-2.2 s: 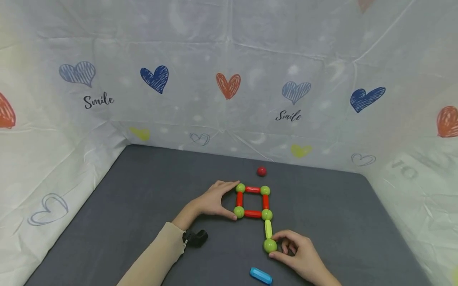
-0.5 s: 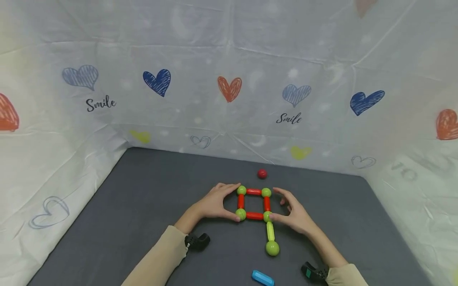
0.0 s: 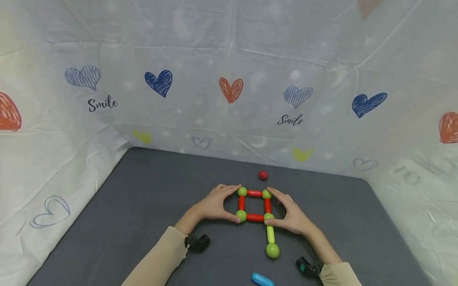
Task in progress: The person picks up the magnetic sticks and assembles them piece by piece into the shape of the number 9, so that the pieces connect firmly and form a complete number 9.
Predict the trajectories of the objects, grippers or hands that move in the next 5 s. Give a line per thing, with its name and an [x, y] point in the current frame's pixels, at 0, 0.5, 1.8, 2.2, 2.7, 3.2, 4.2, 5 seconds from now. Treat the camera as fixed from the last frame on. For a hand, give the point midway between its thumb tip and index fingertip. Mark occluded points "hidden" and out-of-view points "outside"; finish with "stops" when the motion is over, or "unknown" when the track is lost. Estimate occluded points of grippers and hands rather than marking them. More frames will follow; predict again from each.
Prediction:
red magnetic ball: [263, 176] [263, 176] [264, 175] [262, 174] [255, 216] [251, 237] [232, 236] [231, 232]
left hand: [240, 203] [247, 185] [263, 175] [262, 175] [255, 219] [251, 239] [237, 235] [260, 278]

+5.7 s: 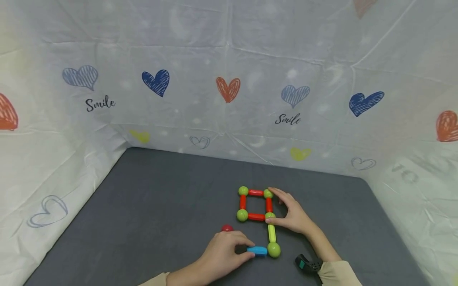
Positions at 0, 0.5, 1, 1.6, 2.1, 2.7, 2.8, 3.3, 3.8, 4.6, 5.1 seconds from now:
red magnetic ball: [228, 230] [228, 230] [228, 230] [228, 230] [228, 230] [226, 229] [228, 232] [237, 242] [240, 248] stops
left hand: [255, 253] [256, 252] [255, 252] [256, 252] [233, 230] [231, 233] [232, 234] [241, 245] [244, 250] stops
right hand: [266, 204] [266, 204] [266, 204] [266, 204] [266, 205] [266, 204] [266, 204] [266, 204] [266, 204] [267, 202] [258, 238]

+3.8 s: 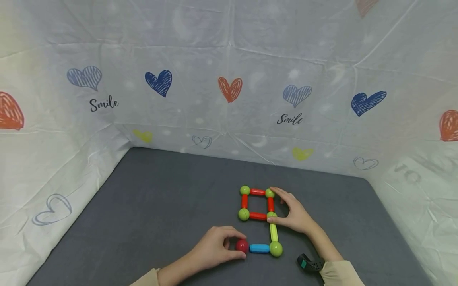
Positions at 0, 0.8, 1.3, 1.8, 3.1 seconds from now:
right hand: [268, 204] [269, 201] [260, 238] [259, 250] [260, 249]

